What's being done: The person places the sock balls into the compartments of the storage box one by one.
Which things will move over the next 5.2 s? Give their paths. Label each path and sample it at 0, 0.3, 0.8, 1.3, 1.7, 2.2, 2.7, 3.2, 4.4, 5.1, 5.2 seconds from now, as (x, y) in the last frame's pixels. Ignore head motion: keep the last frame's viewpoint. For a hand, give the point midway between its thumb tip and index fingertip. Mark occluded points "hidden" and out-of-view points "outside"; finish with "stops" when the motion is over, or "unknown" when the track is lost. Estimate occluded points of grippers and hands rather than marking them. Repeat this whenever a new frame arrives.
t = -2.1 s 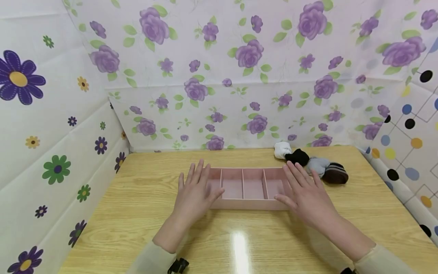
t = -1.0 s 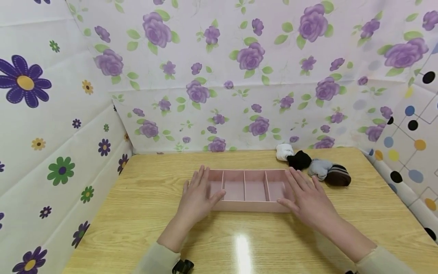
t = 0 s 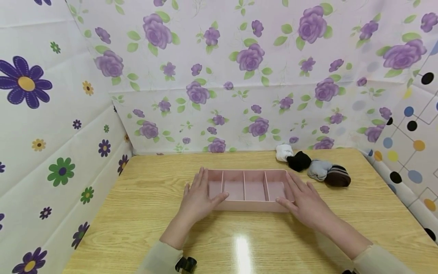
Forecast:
right hand: (277, 184) (275, 183) (273, 180) (272, 178) (272, 177) (271, 177) (277, 166) (284, 153) (279, 149) stops

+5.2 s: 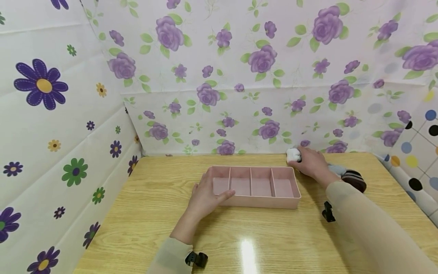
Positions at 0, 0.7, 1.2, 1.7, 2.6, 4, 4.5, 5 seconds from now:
white sock ball: (294, 155) (294, 152) (294, 152) (293, 158) (287, 176) (284, 186) stops
right hand: (288, 154) (288, 151) (287, 151) (287, 158) (281, 175) (285, 170) (296, 162) (303, 159)

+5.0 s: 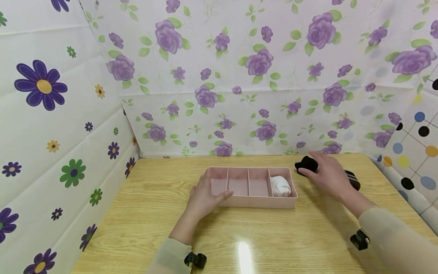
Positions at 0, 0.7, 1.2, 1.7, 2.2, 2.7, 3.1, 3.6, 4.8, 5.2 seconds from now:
black sock ball: (307, 165) (307, 165) (306, 165) (306, 165) (306, 165) (305, 165) (306, 162) (302, 158) (272, 166) (263, 173)
right hand: (299, 160) (303, 160) (301, 162) (301, 163) (301, 163) (301, 164) (301, 160) (297, 156) (269, 164) (260, 171)

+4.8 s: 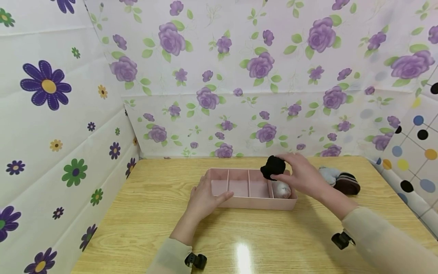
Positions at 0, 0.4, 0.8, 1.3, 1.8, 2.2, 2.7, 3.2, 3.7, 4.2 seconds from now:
black sock ball: (273, 167) (264, 174) (261, 180) (260, 184) (260, 190) stops
right hand: (270, 166) (261, 173) (258, 176) (256, 180) (258, 179) (265, 175) (277, 169) (293, 168) (308, 166) (318, 164)

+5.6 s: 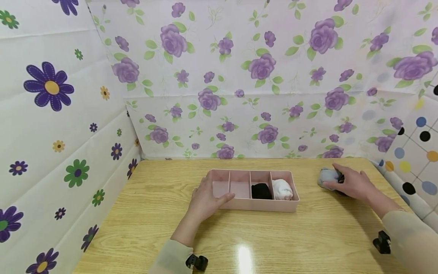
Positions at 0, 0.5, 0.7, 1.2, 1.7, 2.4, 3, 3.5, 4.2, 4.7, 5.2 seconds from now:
light gray sock ball: (328, 177) (329, 177) (329, 177) (329, 178) (328, 177) (318, 169) (306, 166) (293, 167) (270, 172) (257, 176) (245, 178)
right hand: (323, 172) (322, 174) (322, 175) (321, 176) (320, 175) (312, 167) (299, 166) (288, 167) (264, 171) (251, 175) (241, 177)

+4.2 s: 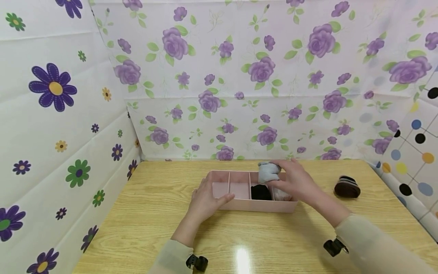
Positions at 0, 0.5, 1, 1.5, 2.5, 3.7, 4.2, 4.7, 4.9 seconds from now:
light gray sock ball: (269, 173) (256, 177) (245, 179) (239, 182) (239, 189) stops
right hand: (263, 172) (250, 176) (240, 178) (234, 182) (234, 182) (275, 173) (294, 173) (309, 172) (316, 172)

